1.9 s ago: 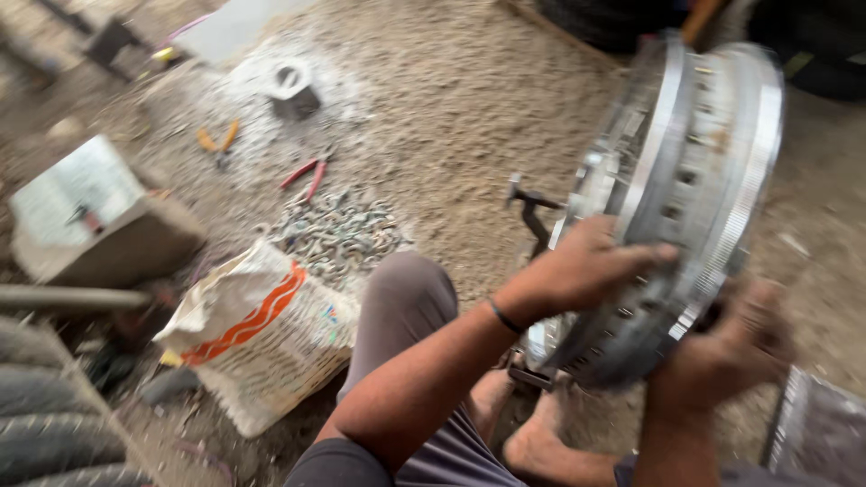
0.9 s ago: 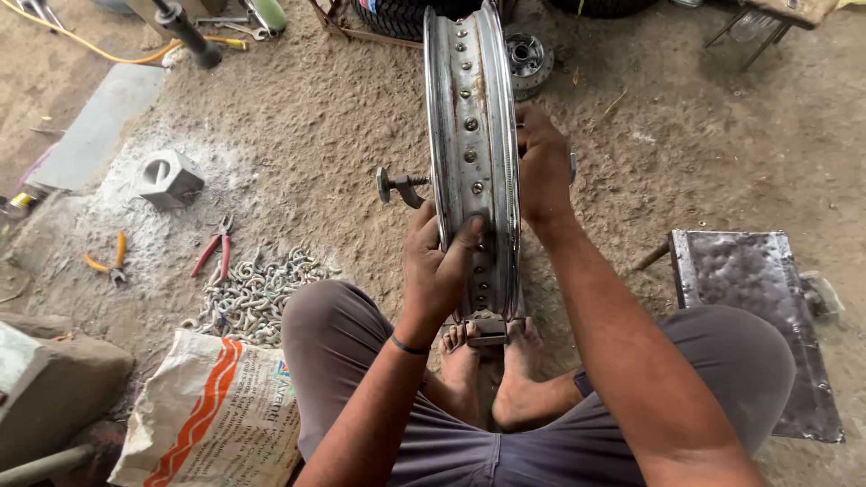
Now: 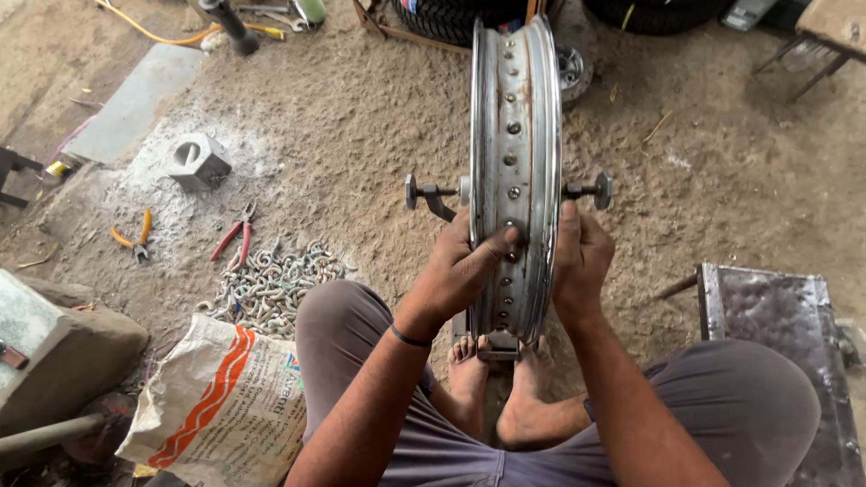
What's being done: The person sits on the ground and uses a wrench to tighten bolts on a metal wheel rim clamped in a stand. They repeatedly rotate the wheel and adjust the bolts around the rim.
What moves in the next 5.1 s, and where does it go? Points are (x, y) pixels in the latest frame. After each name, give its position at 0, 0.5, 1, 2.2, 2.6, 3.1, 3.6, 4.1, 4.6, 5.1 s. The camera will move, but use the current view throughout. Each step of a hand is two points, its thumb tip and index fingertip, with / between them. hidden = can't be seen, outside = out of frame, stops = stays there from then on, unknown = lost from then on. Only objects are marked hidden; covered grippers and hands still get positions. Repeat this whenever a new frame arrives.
chrome spoked wheel rim: (514, 176) (516, 174) (515, 178) (504, 163) (519, 174) (522, 174) (524, 175) (533, 181) (464, 189) (465, 190)
left hand: (509, 228)/(512, 214) (512, 213)/(513, 212) (513, 212)/(513, 210) (501, 197)/(505, 197) (512, 170)/(513, 190) (519, 182)/(520, 196) (515, 172)/(515, 192) (515, 153)/(510, 165) (481, 315)/(485, 296) (482, 327)/(484, 317)
right hand: (566, 191)/(558, 226) (549, 249)/(566, 264) (552, 244)/(533, 270) (527, 113)/(514, 140) (561, 167)/(555, 209) (551, 107)/(540, 141) (567, 129)/(545, 150) (560, 189)/(556, 202) (651, 175)/(646, 203) (648, 196)/(638, 199)

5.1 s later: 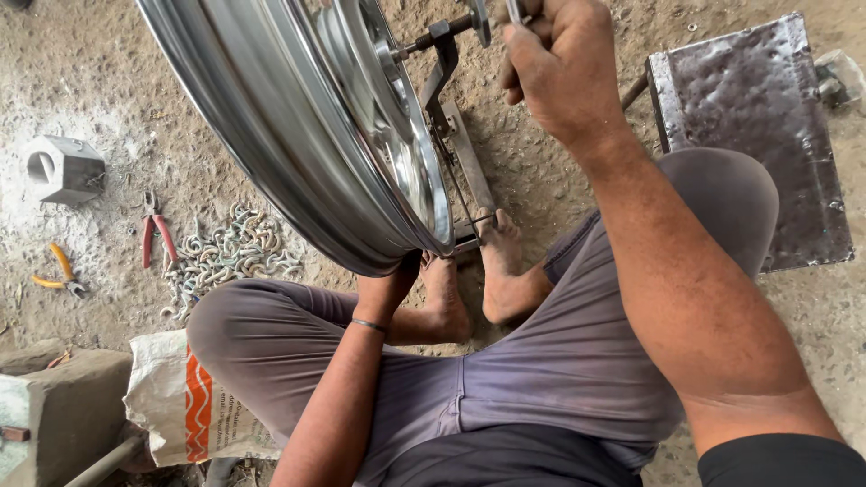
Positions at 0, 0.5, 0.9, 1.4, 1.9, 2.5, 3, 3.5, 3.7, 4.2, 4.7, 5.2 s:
chrome spoked wheel rim: (325, 101) (314, 112) (335, 114) (327, 123) (327, 131) (355, 124) (306, 120) (297, 131) (293, 136) (300, 132) (305, 139) (344, 137)
small metal wrench: (514, 11) (480, 14) (427, 68) (427, 71) (429, 72) (429, 64) (412, 54) (416, 65) (415, 63) (422, 59) (415, 66) hidden
left hand: (417, 246)/(416, 233) (418, 251)/(416, 236) (288, 137)/(281, 114) (269, 130)/(282, 124) (265, 119)/(280, 113) (296, 110)/(295, 100) (276, 207)/(268, 180) (396, 274)/(391, 261) (399, 277)/(393, 260) (400, 277)/(395, 260) (403, 267)/(399, 251) (367, 279)/(341, 265)
right hand: (514, 28)/(503, 38) (496, 55)/(489, 54) (415, 62)/(409, 55) (412, 69)/(406, 58) (412, 72)/(404, 59) (424, 53)/(406, 41) (411, 56)/(399, 36) (423, 69)/(400, 45) (422, 69)/(402, 46) (433, 69)/(414, 47) (424, 73)/(406, 46) (457, 86)/(439, 60)

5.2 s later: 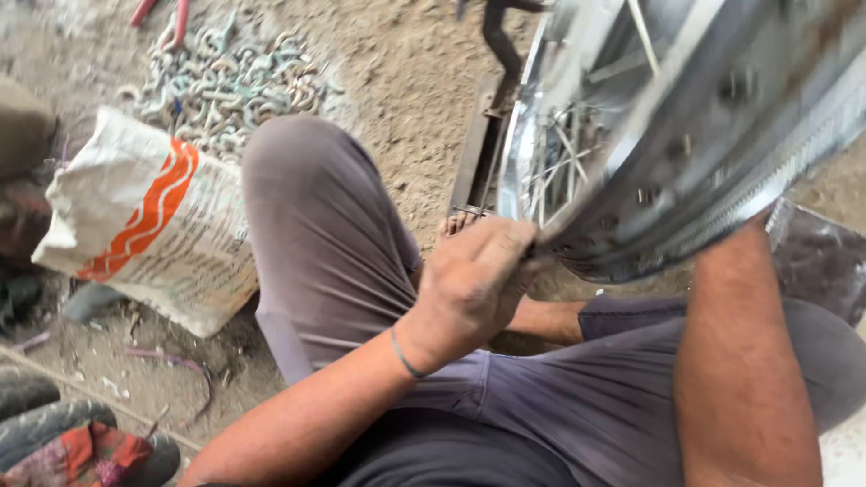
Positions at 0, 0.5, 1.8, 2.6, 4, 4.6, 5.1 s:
chrome spoked wheel rim: (670, 115) (639, 97) (568, 65) (555, 62) stops
left hand: (538, 260)/(534, 233) (495, 253)/(497, 215) (544, 255)/(551, 237) (539, 254)/(545, 237) (538, 250)/(549, 236) stops
right hand: (673, 113)/(683, 78) (674, 124)/(681, 97) (698, 86)/(704, 64) (691, 89)/(698, 59) (694, 88)/(692, 80) stops

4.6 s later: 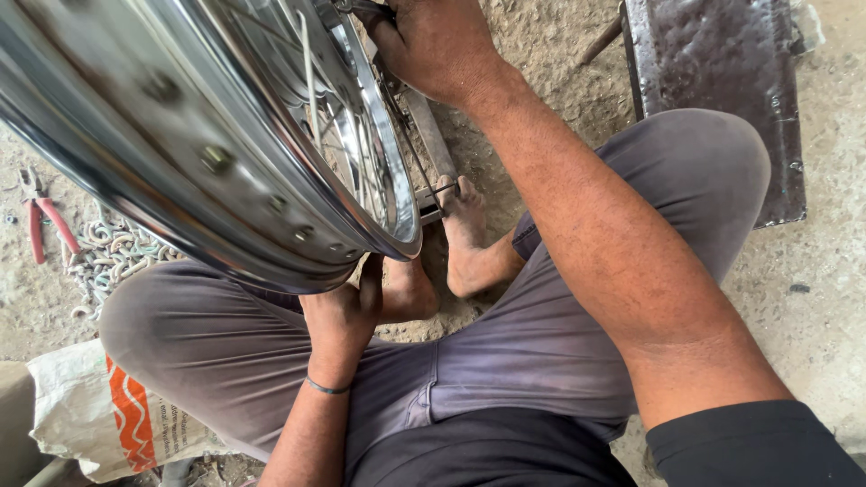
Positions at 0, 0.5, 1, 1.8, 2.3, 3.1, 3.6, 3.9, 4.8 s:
chrome spoked wheel rim: (223, 115) (225, 119) (224, 118) (232, 117) (232, 98) (182, 122) (101, 128) (104, 126) (120, 90)
small metal wrench: (369, 8) (370, 11) (368, 8) (370, 12) (362, 4) (373, 128) (303, 120) hidden hidden
left hand: (374, 255)/(367, 236) (369, 255)/(362, 241) (355, 266)/(351, 254) (334, 275)/(322, 260) (265, 260)/(254, 256) (241, 257)/(266, 247) (131, 196)/(170, 195) (20, 118)/(89, 156) (77, 83)/(157, 108)
right hand: (383, 19)/(374, 11) (375, 18)/(371, 14) (376, 16)/(373, 17) (371, 24)/(362, 12) (366, 31)/outside (360, 144)/(347, 133) (256, 134)/(244, 123) (157, 65)/(150, 71) outside

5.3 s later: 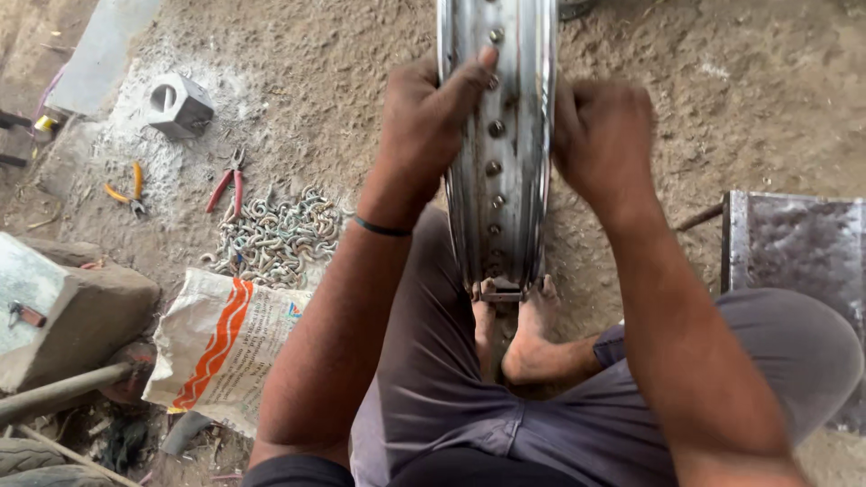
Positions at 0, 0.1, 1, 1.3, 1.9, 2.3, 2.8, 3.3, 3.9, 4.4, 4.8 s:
small metal wrench: hidden hidden hidden hidden hidden hidden (606, 65) (574, 105) hidden hidden hidden
left hand: (482, 61)/(484, 107) (482, 72)/(479, 110) (491, 93)/(493, 114) (489, 91)/(491, 110) (490, 96)/(493, 94) (490, 99)/(493, 96) (491, 109)/(485, 121) (495, 109)/(493, 123) (490, 100)/(490, 108) (492, 97)/(489, 116) (493, 102)/(489, 108)
right hand: (554, 85)/(557, 134) (558, 86)/(562, 122) (560, 82)/(572, 122) (573, 57)/(571, 100) (568, 102)/(565, 157) (596, 87)/(572, 135) (573, 52)/(579, 61) (561, 77)/(577, 75) (567, 121)/(546, 159) (546, 112)/(543, 132) (543, 35)/(549, 24)

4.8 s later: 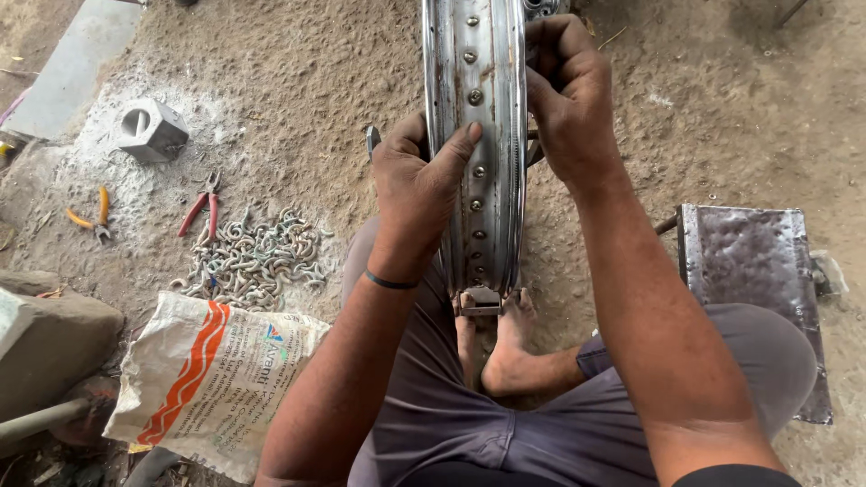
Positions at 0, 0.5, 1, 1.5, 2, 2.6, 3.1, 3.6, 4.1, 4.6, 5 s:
left hand: (474, 131)/(471, 135) (473, 129)/(472, 133) (472, 130)/(470, 132) (470, 129)/(470, 137) (476, 120)/(473, 129) (479, 118)/(480, 127) (480, 117)/(473, 118) (486, 138)/(489, 158) (493, 157)/(505, 156) (489, 139)/(500, 151) (478, 109)/(490, 138)
right hand: (516, 73)/(521, 65) (502, 186)/(498, 189) (523, 78)/(526, 100) (543, 67)/(518, 110) (519, 145)/(508, 163) (552, 30)/(531, 74) (523, 137)/(512, 141) (523, 151)/(518, 147) (545, 157)/(532, 148) (538, 29)/(526, 22) (525, 58)/(530, 70)

